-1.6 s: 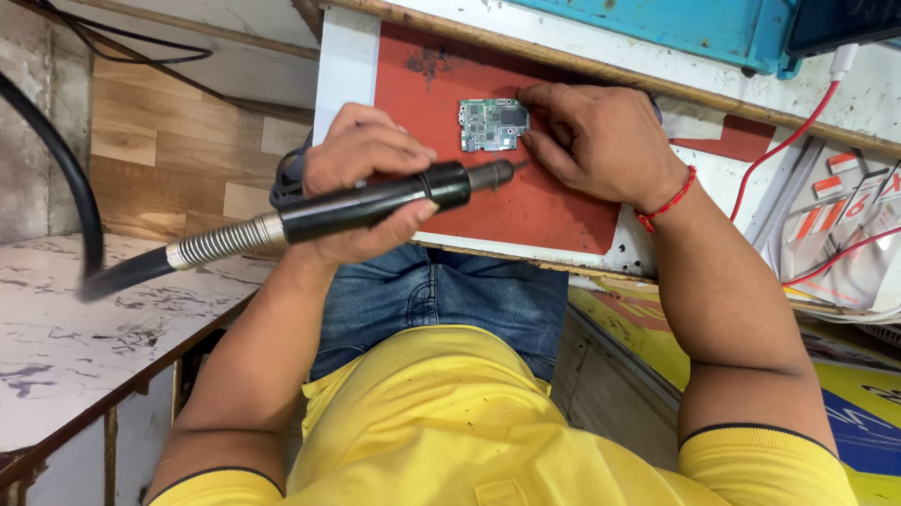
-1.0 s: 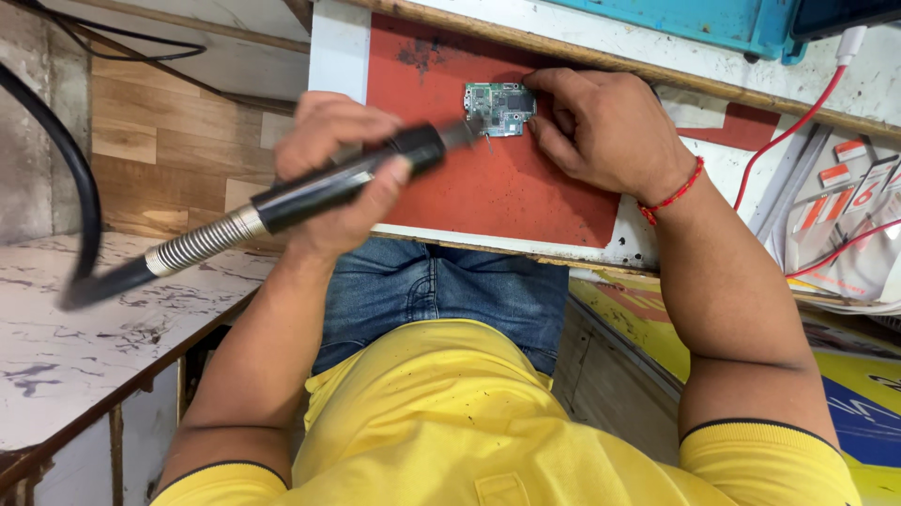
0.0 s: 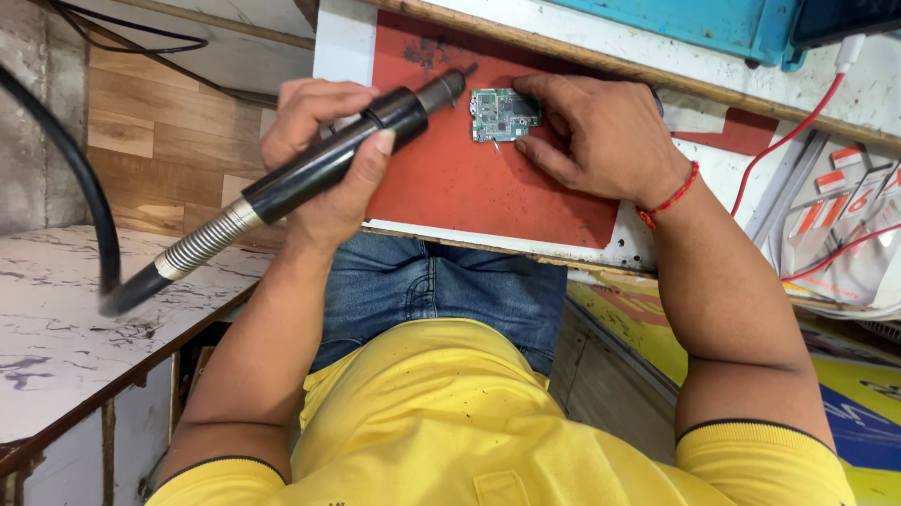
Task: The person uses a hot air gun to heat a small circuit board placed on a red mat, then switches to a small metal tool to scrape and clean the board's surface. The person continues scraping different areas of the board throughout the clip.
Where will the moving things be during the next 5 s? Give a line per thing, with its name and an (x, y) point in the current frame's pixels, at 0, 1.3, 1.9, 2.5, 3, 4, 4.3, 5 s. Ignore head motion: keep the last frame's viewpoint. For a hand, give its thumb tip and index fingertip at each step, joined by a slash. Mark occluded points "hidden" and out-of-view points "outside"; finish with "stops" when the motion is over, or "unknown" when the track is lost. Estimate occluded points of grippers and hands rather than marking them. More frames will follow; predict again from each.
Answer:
black hot air gun with hose: (335, 155) (338, 164) (360, 175) (355, 165) (365, 178) (360, 180) (344, 165) (325, 162)
left hand: (386, 134)/(366, 106) (393, 145)/(372, 116) (419, 170)/(398, 133) (409, 151)/(390, 123) (418, 166)/(399, 130) (418, 170)/(394, 136) (399, 148)/(376, 126) (371, 137)/(351, 115)

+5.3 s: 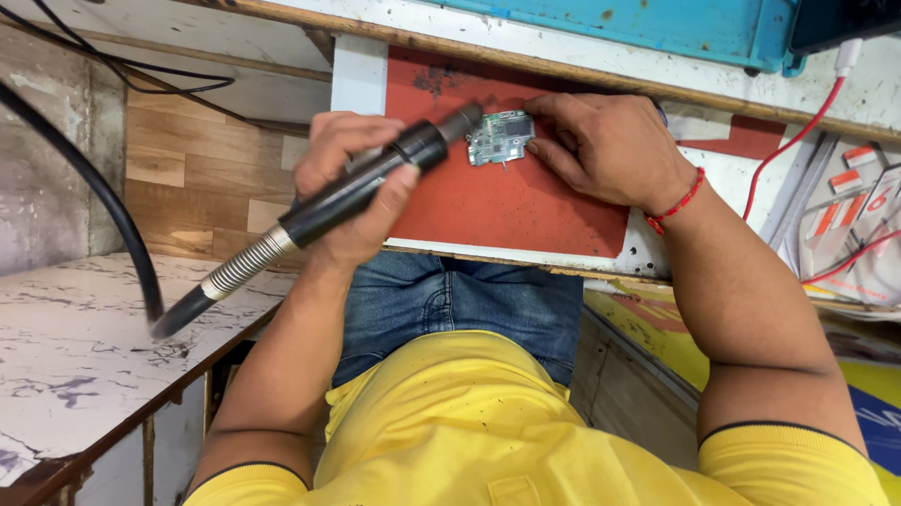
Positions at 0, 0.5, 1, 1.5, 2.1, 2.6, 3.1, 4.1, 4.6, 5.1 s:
black hot air gun with hose: (363, 184) (377, 190) (370, 195) (380, 198) (390, 202) (371, 204) (365, 185) (363, 195) (354, 198) (373, 201)
left hand: (413, 170)/(390, 142) (430, 180)/(407, 152) (421, 175)/(399, 155) (431, 190)/(416, 161) (445, 203)/(430, 169) (425, 182)/(408, 162) (419, 171)/(399, 145) (419, 191)/(409, 162) (401, 187)/(386, 161) (423, 198)/(411, 173)
right hand: (536, 147)/(529, 109) (534, 152)/(527, 114) (531, 149)/(526, 112) (531, 149)/(526, 112) (533, 152)/(527, 111) (538, 146)/(533, 107) (536, 145)/(536, 108) (527, 161)/(526, 93) (534, 174)/(537, 126) (534, 168)/(534, 120)

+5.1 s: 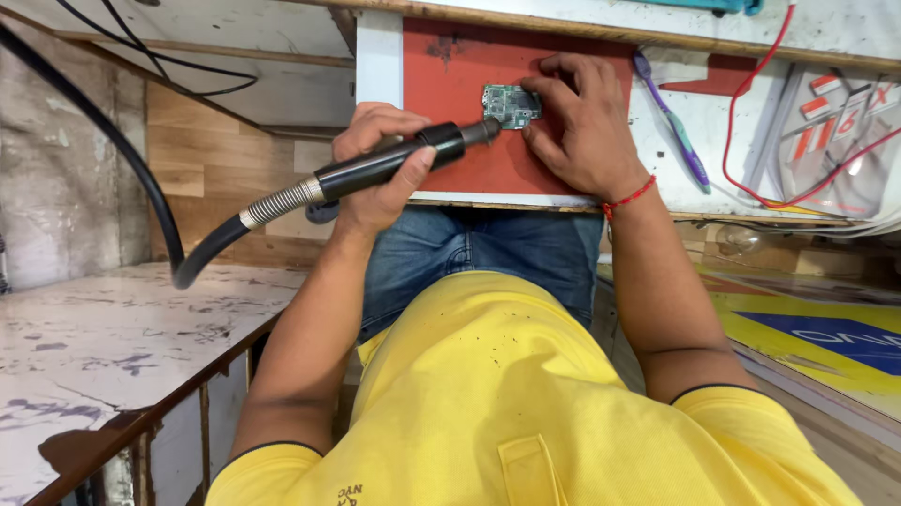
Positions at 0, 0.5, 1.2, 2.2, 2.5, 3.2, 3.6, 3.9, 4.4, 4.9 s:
black hot air gun with hose: (390, 162) (381, 159) (361, 158) (369, 153) (379, 159) (375, 160) (378, 149) (393, 162) (387, 161) (374, 152)
small green circuit board: (510, 105) (506, 100) (493, 90) (498, 97) (492, 90) stops
left hand: (434, 155)/(422, 134) (419, 138)/(406, 124) (401, 139)/(388, 122) (416, 133)/(401, 113) (418, 136)/(396, 115) (415, 142)/(395, 119) (424, 142)/(404, 115) (434, 152)/(413, 123) (432, 146)/(413, 119) (414, 138)/(396, 114)
right hand: (531, 127)/(528, 82) (533, 120)/(518, 73) (521, 113)/(510, 65) (525, 117)/(512, 64) (517, 115)/(508, 63) (525, 100)/(519, 63) (522, 106)/(516, 66) stops

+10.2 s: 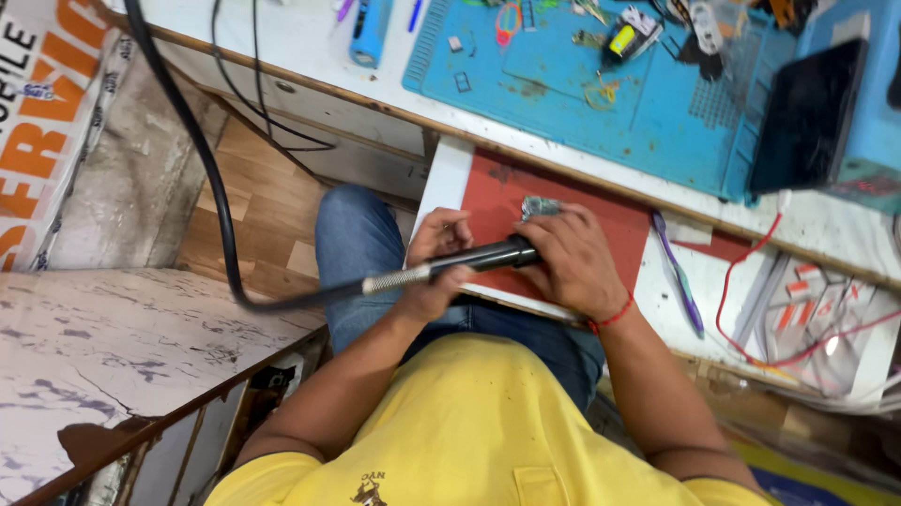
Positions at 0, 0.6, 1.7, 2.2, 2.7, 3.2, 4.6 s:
black hot air gun with hose: (476, 259) outside hidden hidden hidden hidden outside
purple toothbrush: (680, 274) (680, 274) (572, 245) (583, 239) (568, 238) (574, 228) (589, 220)
left hand: (474, 268)/(474, 229) outside (543, 234)/(529, 196) (542, 234)/(527, 201) (540, 231)/(528, 199) (537, 228)/(525, 197) (533, 236)/(524, 199)
right hand: (516, 263)/(517, 224) (561, 221)/(594, 195) (595, 274)/(581, 232) (588, 261)/(574, 227) (576, 249)/(568, 220) (567, 242)/(562, 210) (586, 255)/(565, 212)

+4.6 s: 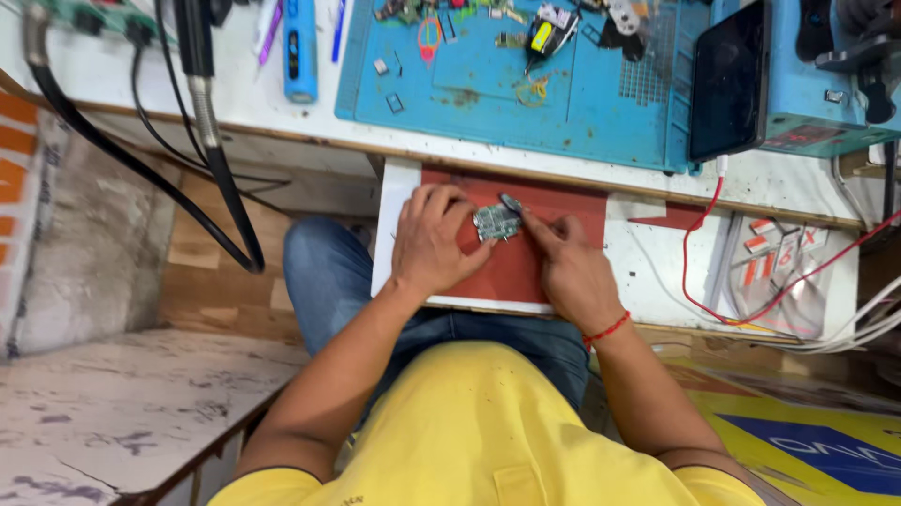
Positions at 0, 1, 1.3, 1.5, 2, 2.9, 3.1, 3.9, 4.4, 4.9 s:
small green circuit board: (496, 221) (505, 218) (501, 223) (499, 226) (506, 221) (509, 221) (512, 222) (519, 218) (515, 221) (510, 223)
purple toothbrush: (539, 231) (519, 247) (542, 231) (534, 234) (519, 242) (546, 240) (555, 234) (532, 253) (547, 244) (557, 240)
right hand: (543, 263)/(516, 226) (537, 263)/(506, 229) (549, 250)/(528, 217) (544, 254)/(523, 219) (541, 266)/(510, 226) (555, 261)/(534, 222) (555, 261)/(533, 224) (546, 266)/(520, 231) (560, 263)/(534, 227) (566, 261)/(544, 220)

